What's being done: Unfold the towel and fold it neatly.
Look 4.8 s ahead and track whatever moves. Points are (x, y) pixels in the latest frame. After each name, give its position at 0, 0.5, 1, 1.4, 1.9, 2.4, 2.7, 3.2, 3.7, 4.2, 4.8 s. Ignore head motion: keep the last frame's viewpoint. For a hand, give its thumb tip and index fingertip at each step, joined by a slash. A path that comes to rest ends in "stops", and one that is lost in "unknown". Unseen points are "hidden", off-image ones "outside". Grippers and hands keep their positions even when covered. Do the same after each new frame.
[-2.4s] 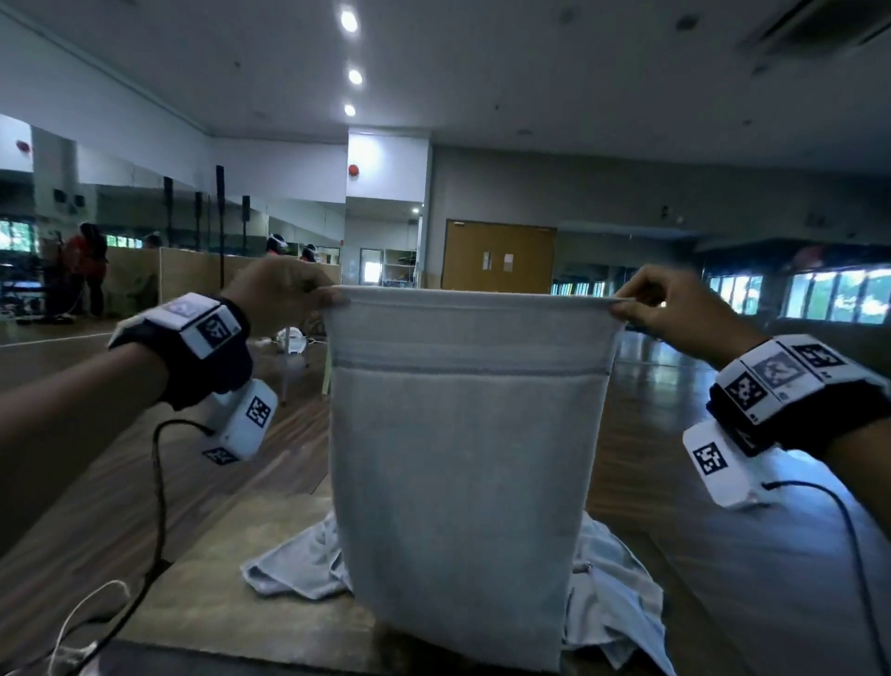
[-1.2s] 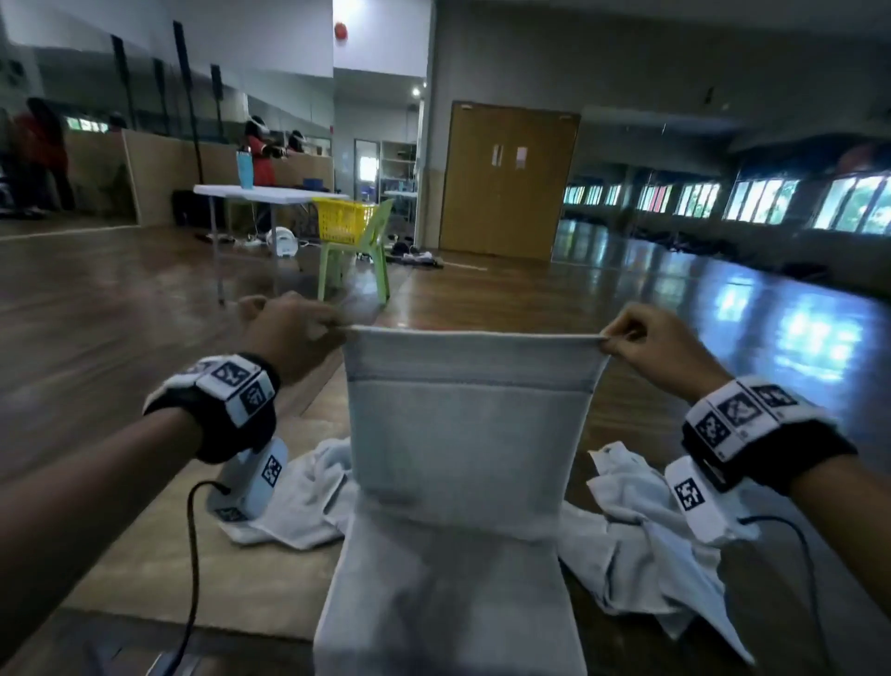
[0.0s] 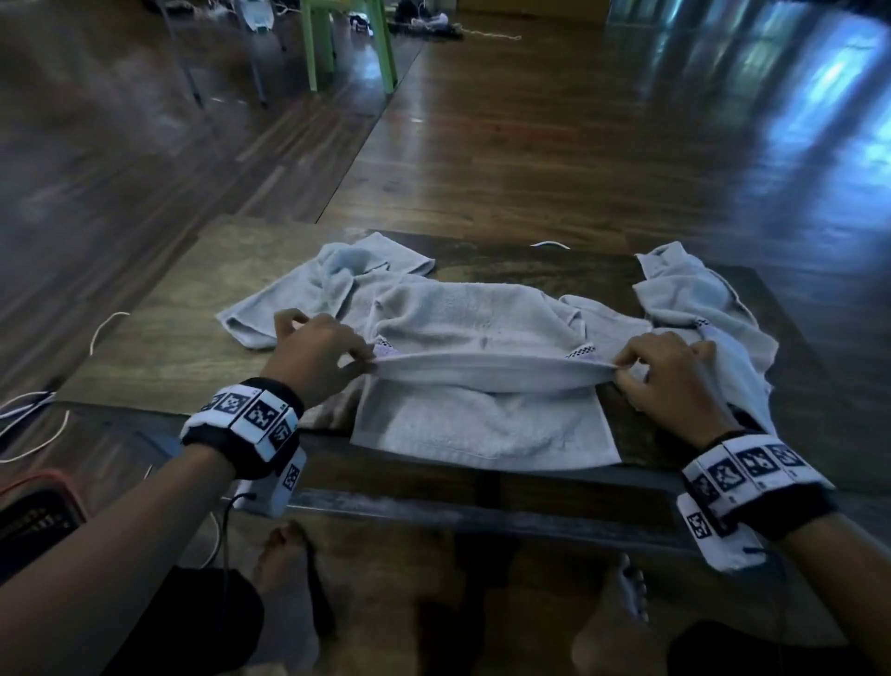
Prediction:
white towel with checkered stripe: (484, 355) (480, 370) (483, 347) (481, 350) (481, 354) (483, 353) (481, 358) (481, 372) (505, 385) (513, 385) (481, 396)
left hand: (370, 361)/(369, 360) (355, 434)/(361, 437) (367, 357)/(375, 356) (359, 336)/(358, 336) (351, 411)/(362, 405) (355, 386)/(357, 382) (358, 420)/(362, 413) (350, 447)/(351, 434) (341, 344)/(343, 329) (320, 178)/(315, 166) (343, 413)/(347, 402)
right hand: (620, 371)/(619, 368) (613, 452)/(607, 453) (590, 375)/(581, 378) (630, 350)/(626, 342) (611, 433)/(599, 421) (628, 387)/(622, 373) (607, 442)/(597, 428) (613, 476)/(613, 460) (681, 383)/(666, 359) (786, 218)/(774, 201) (608, 414)/(595, 411)

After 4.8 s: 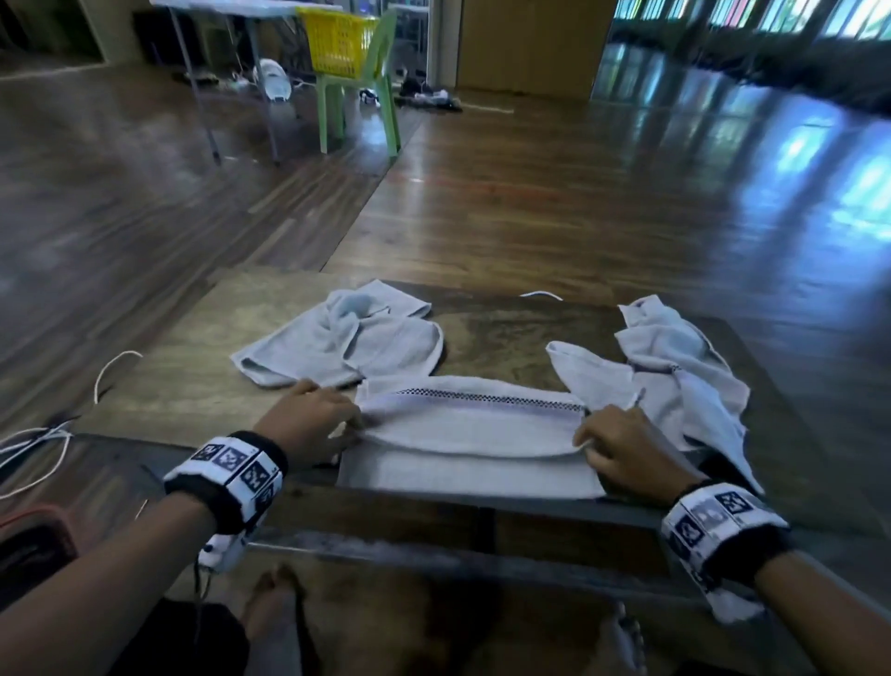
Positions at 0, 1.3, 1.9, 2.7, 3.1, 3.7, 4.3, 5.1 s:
left hand: (344, 448)/(348, 437) (352, 450)/(359, 439) (355, 446)/(363, 443) (348, 398)/(352, 396) (348, 483)/(346, 483) (356, 436)/(357, 441) (350, 471)/(352, 463) (372, 374)/(362, 383)
right hand: (592, 452)/(580, 449) (580, 461)/(570, 451) (582, 468)/(572, 450) (601, 421)/(596, 414) (602, 498)/(592, 483) (601, 474)/(591, 459) (606, 506)/(593, 484) (585, 396)/(578, 407)

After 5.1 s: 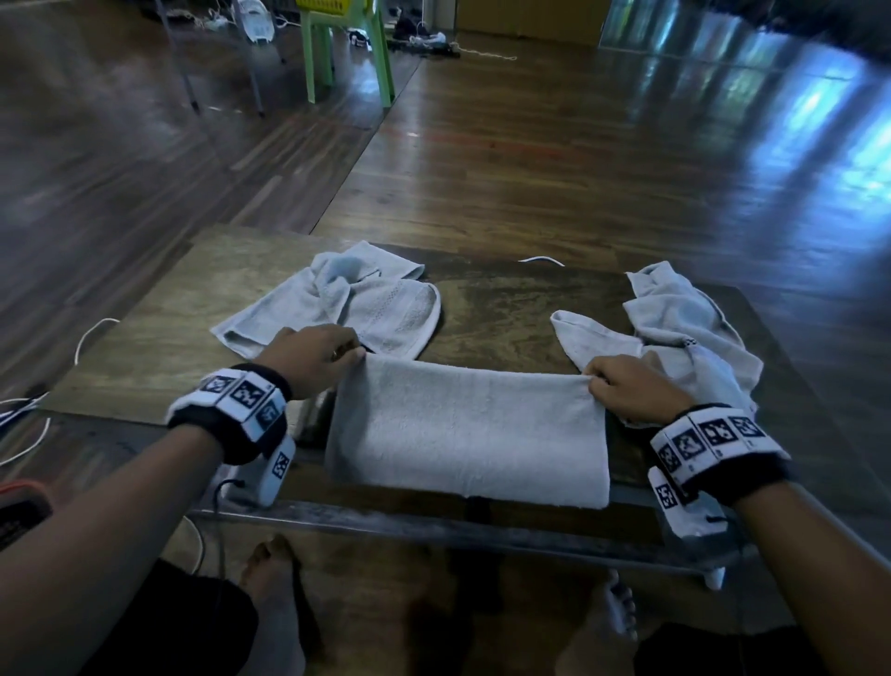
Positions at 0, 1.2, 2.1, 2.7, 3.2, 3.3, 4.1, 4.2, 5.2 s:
white towel with checkered stripe: (471, 429) (436, 419) (449, 414) (440, 408) (413, 429) (414, 430) (408, 443) (412, 446) (481, 459)
left hand: (363, 348)/(353, 357) (463, 423)/(453, 380) (571, 463)/(561, 445) (397, 430)/(384, 442) (346, 438)/(336, 455) (346, 438)/(334, 452) (331, 424)/(316, 423) (331, 418)/(317, 416) (435, 399)/(436, 395)
right hand: (592, 372)/(584, 383) (554, 385)/(556, 385) (587, 362)/(580, 352) (455, 332)/(444, 324) (387, 352)/(393, 351) (389, 353)/(390, 348) (398, 375)/(414, 370) (412, 379)/(424, 371) (521, 407)/(519, 397)

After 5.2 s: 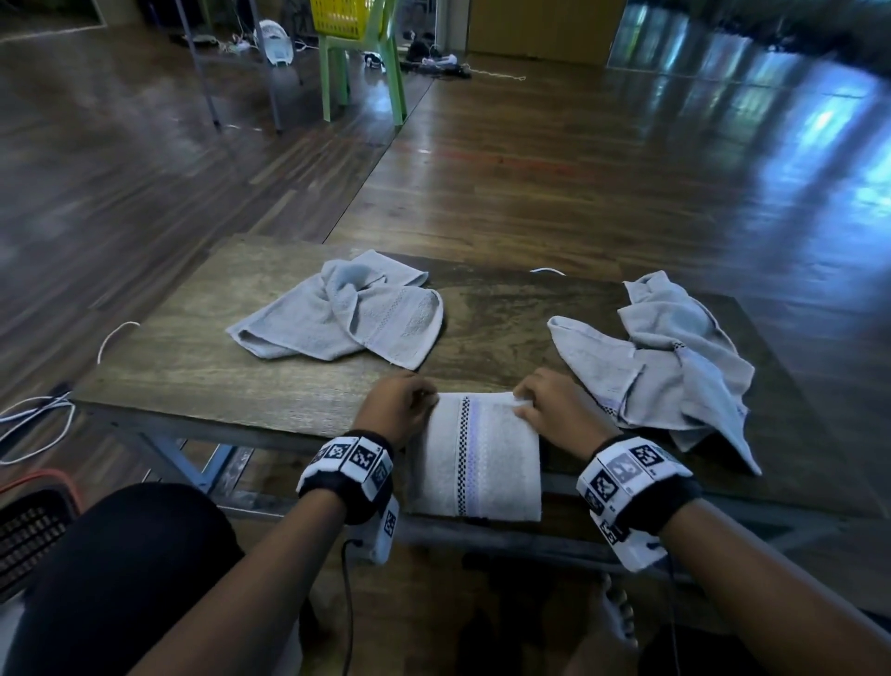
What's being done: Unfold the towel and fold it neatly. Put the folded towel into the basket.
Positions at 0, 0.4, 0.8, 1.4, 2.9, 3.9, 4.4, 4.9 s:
white towel with checkered stripe: (476, 454) (477, 436) (474, 430) (473, 422) (476, 415) (479, 425) (438, 469) (331, 473)
left hand: (434, 396)/(435, 393) (435, 378)/(433, 382) (433, 381)/(427, 375) (433, 364)/(430, 361) (470, 406)/(457, 370) (441, 413)/(420, 423) (387, 441)/(390, 443) (227, 433)/(241, 412)
right hand: (515, 405)/(515, 396) (514, 387)/(519, 386) (512, 383)/(514, 374) (513, 370)/(516, 364) (490, 400)/(497, 370) (516, 413)/(534, 428) (500, 448)/(496, 445) (440, 434)/(432, 421)

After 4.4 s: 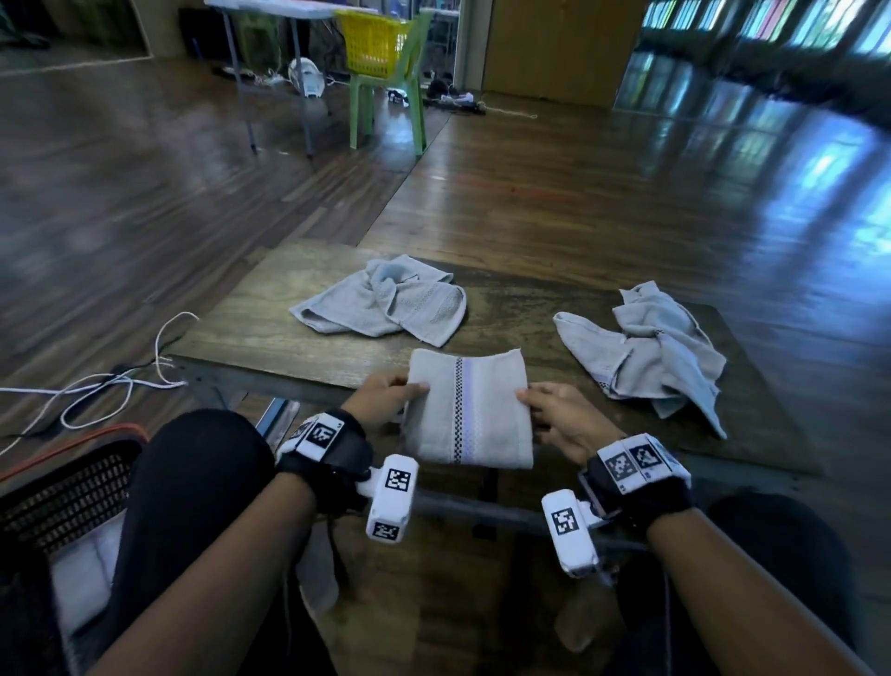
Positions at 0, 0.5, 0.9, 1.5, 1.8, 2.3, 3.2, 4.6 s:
white towel with checkered stripe: (468, 407) (416, 360) (298, 340) (1, 513) (38, 561) (107, 549) (118, 547) (89, 536)
left hand: (429, 384)/(431, 387) (352, 334)/(356, 326) (210, 327)/(211, 313) outside outside (39, 573)/(49, 562) (51, 568)/(30, 565) outside
right hand: (516, 392)/(513, 391) (487, 337)/(480, 334) (365, 296)/(354, 299) (61, 437)/(53, 449) (84, 511)/(86, 523) (126, 513)/(146, 507) (141, 514)/(153, 505) (51, 422)/(80, 415)

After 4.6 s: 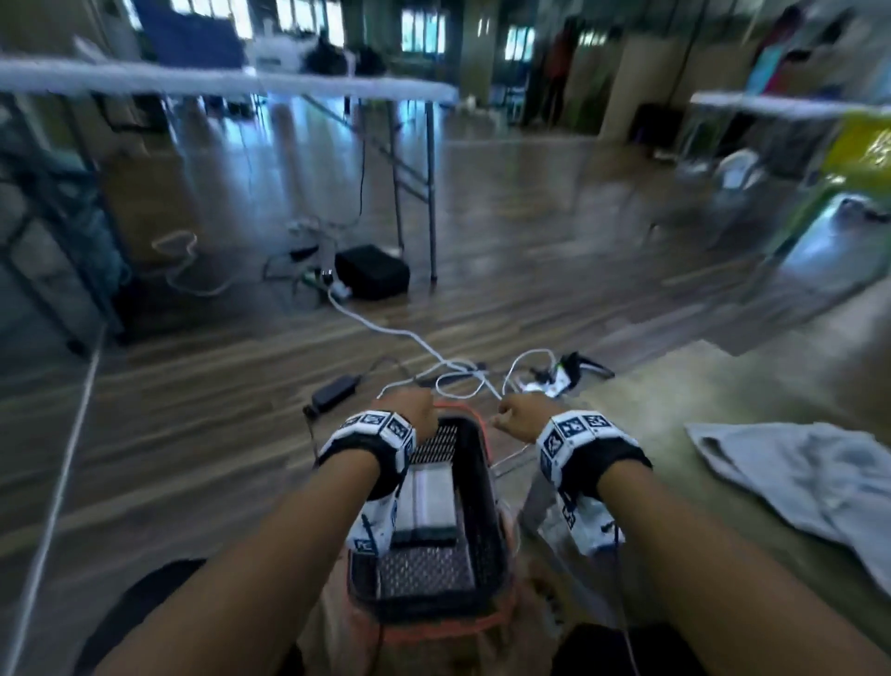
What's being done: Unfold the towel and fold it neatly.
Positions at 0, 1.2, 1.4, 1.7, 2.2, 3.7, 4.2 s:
white towel with checkered stripe: (807, 481) (807, 481) (807, 481) (797, 477) (814, 492) outside outside
left hand: (440, 411)/(431, 415) outside/(869, 566) outside/(860, 580) outside outside outside unknown
right hand: (489, 423)/(499, 425) outside outside outside outside unknown

